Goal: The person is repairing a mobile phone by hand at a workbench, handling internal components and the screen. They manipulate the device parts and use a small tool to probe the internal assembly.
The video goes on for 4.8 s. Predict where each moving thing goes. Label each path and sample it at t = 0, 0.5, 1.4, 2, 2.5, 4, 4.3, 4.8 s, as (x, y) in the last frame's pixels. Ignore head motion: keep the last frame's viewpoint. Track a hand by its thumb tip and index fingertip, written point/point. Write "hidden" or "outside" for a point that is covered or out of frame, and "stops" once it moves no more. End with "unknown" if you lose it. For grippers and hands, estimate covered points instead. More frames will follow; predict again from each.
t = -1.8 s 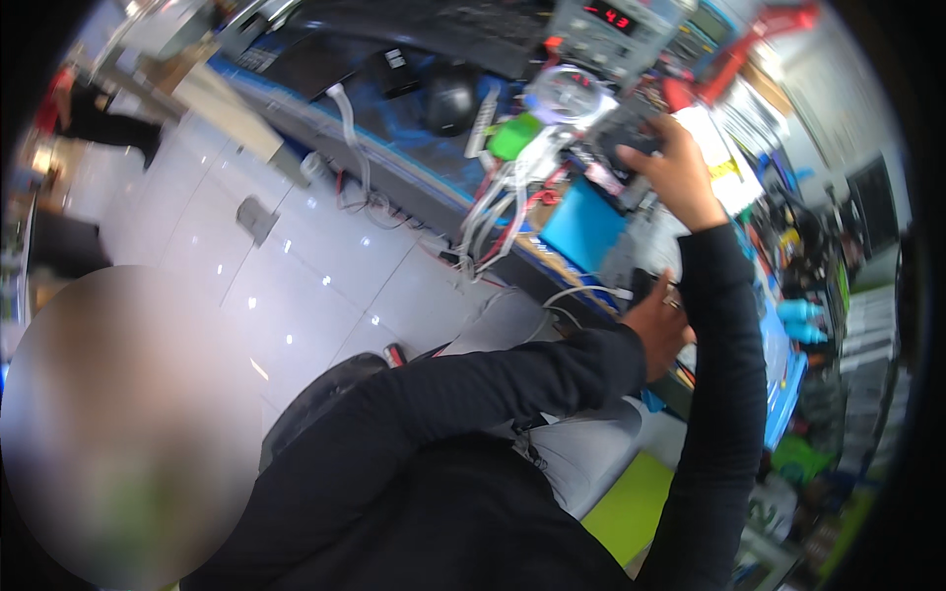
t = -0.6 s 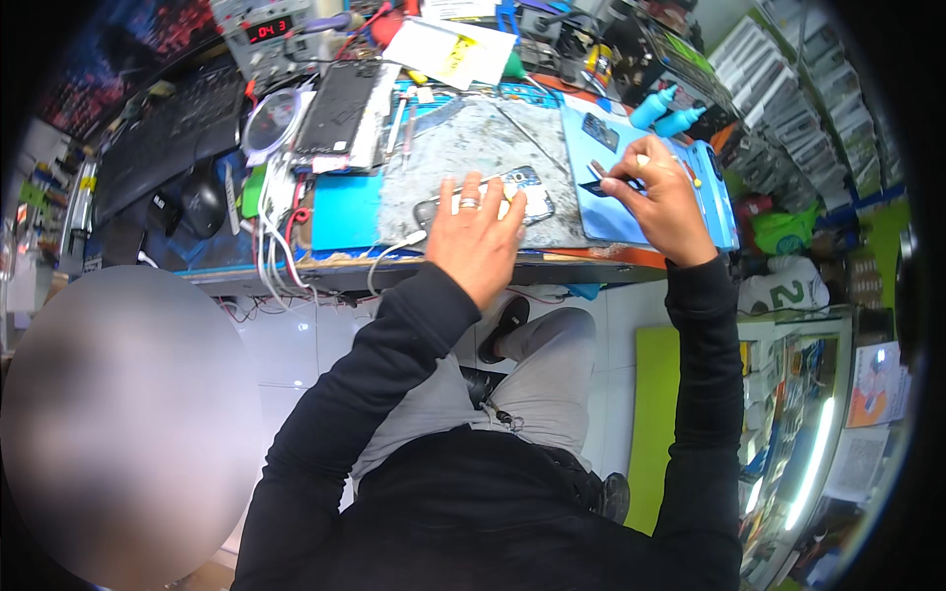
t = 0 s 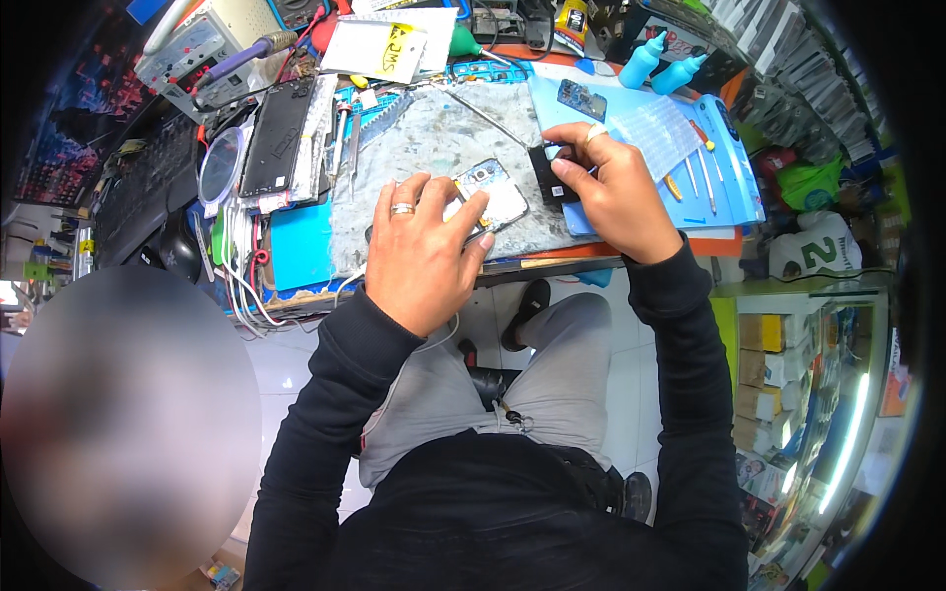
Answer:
black inner phone cover: (553, 174) (499, 190) (488, 194) (488, 193) (486, 190) (495, 195) stops
right hand: (555, 170)/(552, 149) (501, 176)/(488, 156) (496, 186)/(475, 156) (499, 189)/(476, 159) (496, 202)/(475, 162) (508, 198)/(494, 166) (504, 199)/(492, 164) (496, 202)/(485, 166)

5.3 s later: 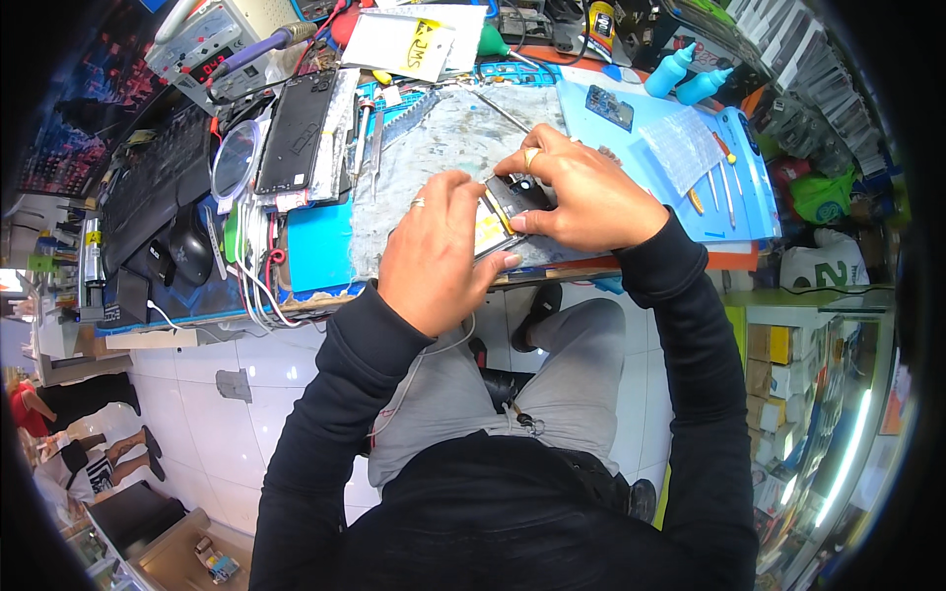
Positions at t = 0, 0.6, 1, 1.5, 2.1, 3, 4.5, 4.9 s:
opened smartphone: (485, 226) (483, 229) (483, 229) (485, 229) (489, 224) (488, 224) (482, 457) (492, 470)
black inner phone cover: (519, 197) (517, 194) (519, 192) (517, 191) (522, 198) (516, 200) (498, 423) (507, 438)
white charging cable: (418, 359) (418, 359) (418, 359) (418, 359) (418, 359) (418, 359) (434, 519) (397, 410)
left hand: (501, 255)/(483, 190) (503, 255)/(491, 196) (504, 257)/(490, 196) (505, 255)/(496, 199) (504, 255)/(499, 198) (500, 259)/(501, 203) (468, 422)/(497, 422) (484, 436)/(498, 436)
right hand: (519, 217)/(506, 174) (516, 213)/(546, 187) (519, 207)/(549, 182) (520, 209)/(542, 191) (548, 186)/(535, 170) (547, 198)/(545, 175) (528, 419)/(516, 409) (505, 439)/(502, 420)

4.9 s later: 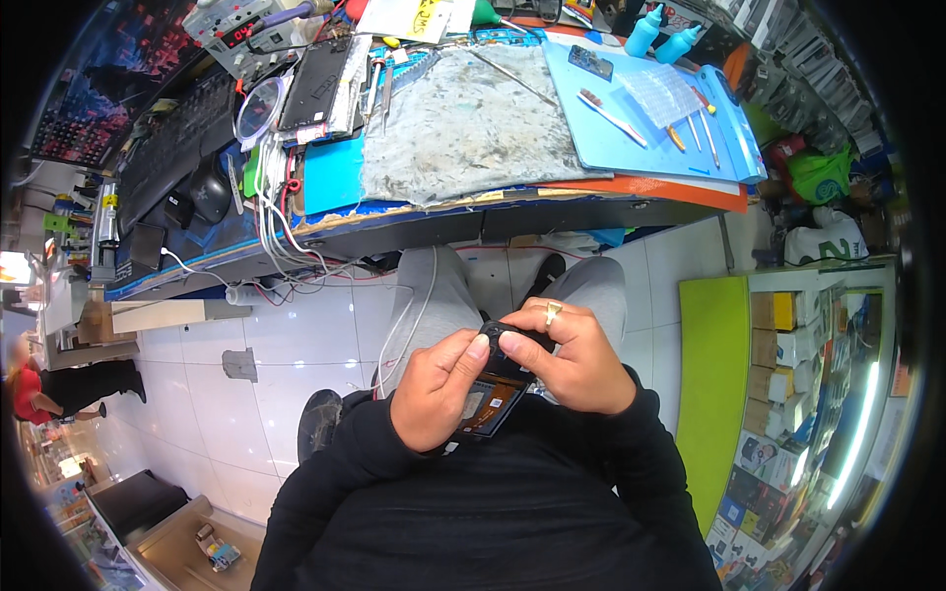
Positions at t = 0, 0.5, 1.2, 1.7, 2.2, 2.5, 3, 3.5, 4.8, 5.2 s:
opened smartphone: (494, 384) (499, 391) (512, 386) (512, 396) (486, 368) (482, 365) (477, 357) (482, 339) (510, 288) (540, 259)
black inner phone cover: (508, 349) (515, 359) (531, 362) (527, 369) (501, 335) (496, 329) (491, 316) (498, 290) hidden hidden
white charging cable: (399, 328) (400, 327) (395, 323) (396, 322) (430, 447) (427, 445) (428, 444) (424, 435) (399, 341) (388, 355)
left hand: (485, 344)/(499, 352) (488, 348)/(504, 362) (502, 363)/(518, 353) (505, 363)/(516, 359) (469, 331)/(495, 326) (462, 325)/(486, 322) (451, 312)/(477, 306) (475, 346)/(484, 310) (502, 347)/(464, 271) (501, 349)/(491, 304)
right hand: (505, 344)/(502, 329) (506, 342)/(506, 340) (525, 345)/(518, 342) (523, 350)/(523, 342) (528, 326)/(511, 332) (525, 320)/(508, 319) (518, 321)/(510, 313) (521, 310)/(514, 292) (522, 324)/(522, 288) (560, 288)/(562, 262)

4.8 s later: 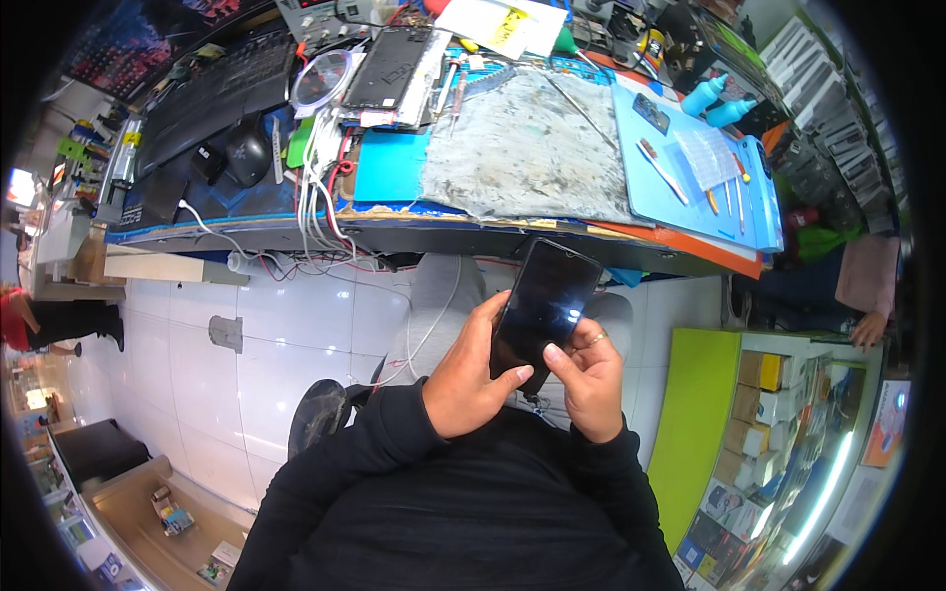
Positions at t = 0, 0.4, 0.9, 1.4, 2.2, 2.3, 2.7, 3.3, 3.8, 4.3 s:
opened smartphone: (542, 313) (576, 291) (611, 167) (610, 143) (580, 151) (579, 152) (531, 185) (544, 234) (540, 209) (509, 166)
black inner phone cover: hidden hidden hidden hidden hidden hidden hidden hidden (581, 194) (546, 160)
white charging cable: (418, 346) (389, 361) (493, 294) (466, 277) (474, 254) (476, 255) (427, 273) (417, 361) (436, 343) (371, 212)
left hand: (523, 368)/(501, 289) (523, 369)/(518, 325) (486, 341)/(482, 309) (478, 330)/(473, 303) (453, 329)/(447, 295) (453, 329)/(447, 295) (486, 279)/(425, 222) (495, 269)/(518, 263) (527, 262)/(489, 204) (499, 214)/(470, 160)
right hand: (549, 350)/(553, 315) (589, 321)/(595, 297) (630, 182)/(625, 173) (629, 159)/(626, 150) (593, 169)/(594, 149) (591, 168)/(592, 148) (529, 222)/(545, 198) (544, 263)/(543, 232) (547, 252)/(561, 222) (646, 229)/(655, 213)

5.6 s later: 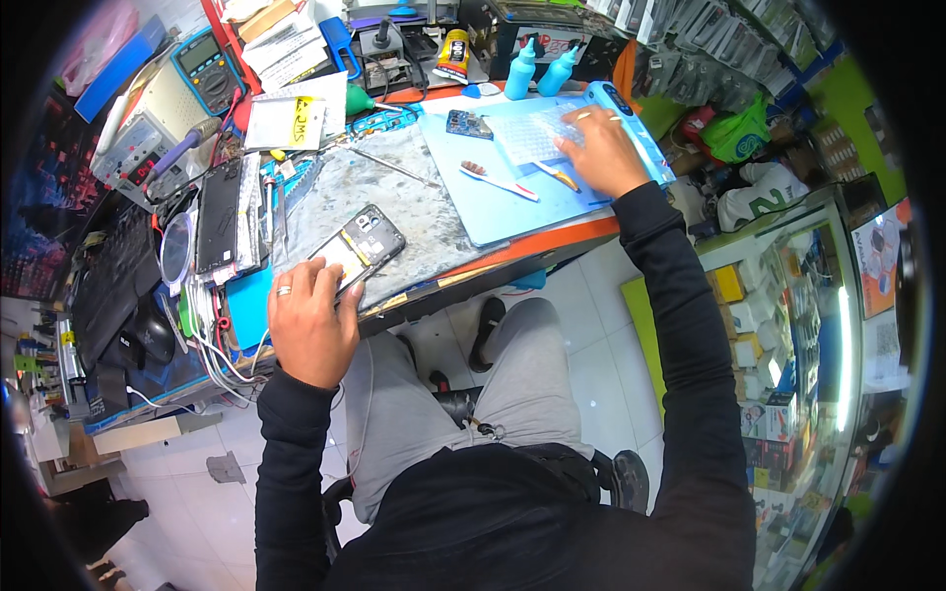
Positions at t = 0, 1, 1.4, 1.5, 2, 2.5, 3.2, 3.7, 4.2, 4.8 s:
clear ribbed plastic sheet: (538, 133) (310, 55) (261, 125) stops
silver precision screwdriver: (269, 210) (269, 210) (269, 210) (269, 210) (269, 210) (269, 210) (283, 166) (223, 145) (228, 142) (374, 208)
left hand: (352, 291)/(338, 273) (358, 290)/(342, 273) (353, 289)/(338, 274) (351, 289)/(336, 275) (356, 289)/(340, 272) (367, 290)/(347, 269) (371, 291)/(360, 263) (372, 289)/(359, 259) (372, 292)/(363, 264) (369, 289)/(350, 265)
right hand: (562, 144)/(569, 126) (358, 51)/(373, 49) (298, 106)/(324, 89) (340, 156)/(354, 146) (527, 200)/(531, 195) (373, 234)/(375, 229) (272, 160)/(283, 130) (220, 141)/(216, 115) (228, 135)/(227, 109) (394, 179)/(396, 145)

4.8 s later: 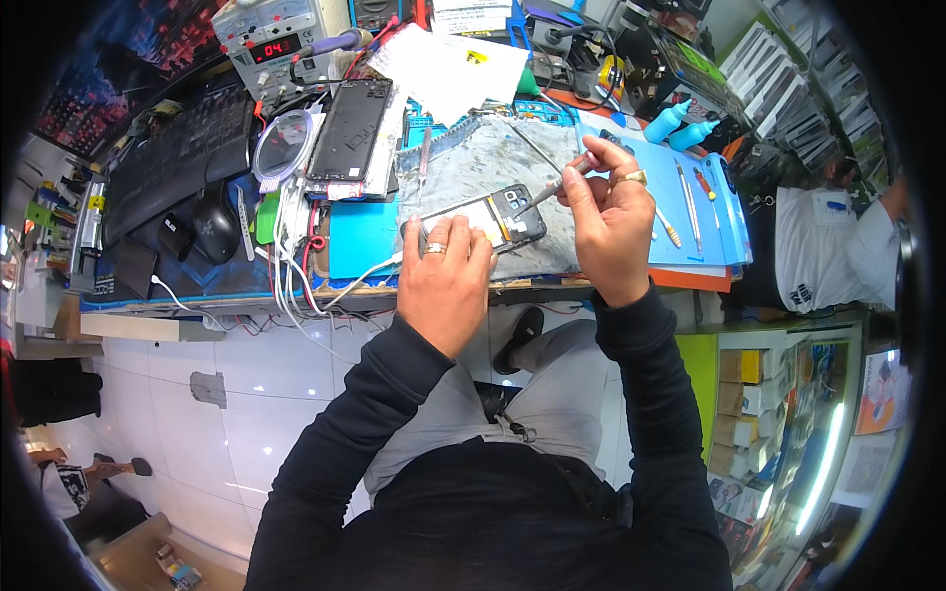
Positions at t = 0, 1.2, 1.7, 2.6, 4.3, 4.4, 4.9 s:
opened smartphone: (477, 229) (477, 225) (476, 227) (469, 225) (446, 223) (449, 223) (477, 228)
silver precision screwdriver: (548, 191) (525, 165) (522, 166) (502, 156) (376, 94) (381, 89) (557, 149)
left hand: (487, 262)/(477, 233) (485, 258)/(499, 218) (485, 258)/(500, 220) (486, 258)/(500, 217) (488, 270)/(480, 254) (484, 271)/(480, 250) (485, 261)/(502, 219)
right hand: (568, 173)/(580, 144) (537, 154)/(547, 126) (533, 156)/(542, 129) (500, 158)/(498, 115) (369, 105)/(375, 68) (381, 99)/(386, 59) (547, 144)/(574, 111)

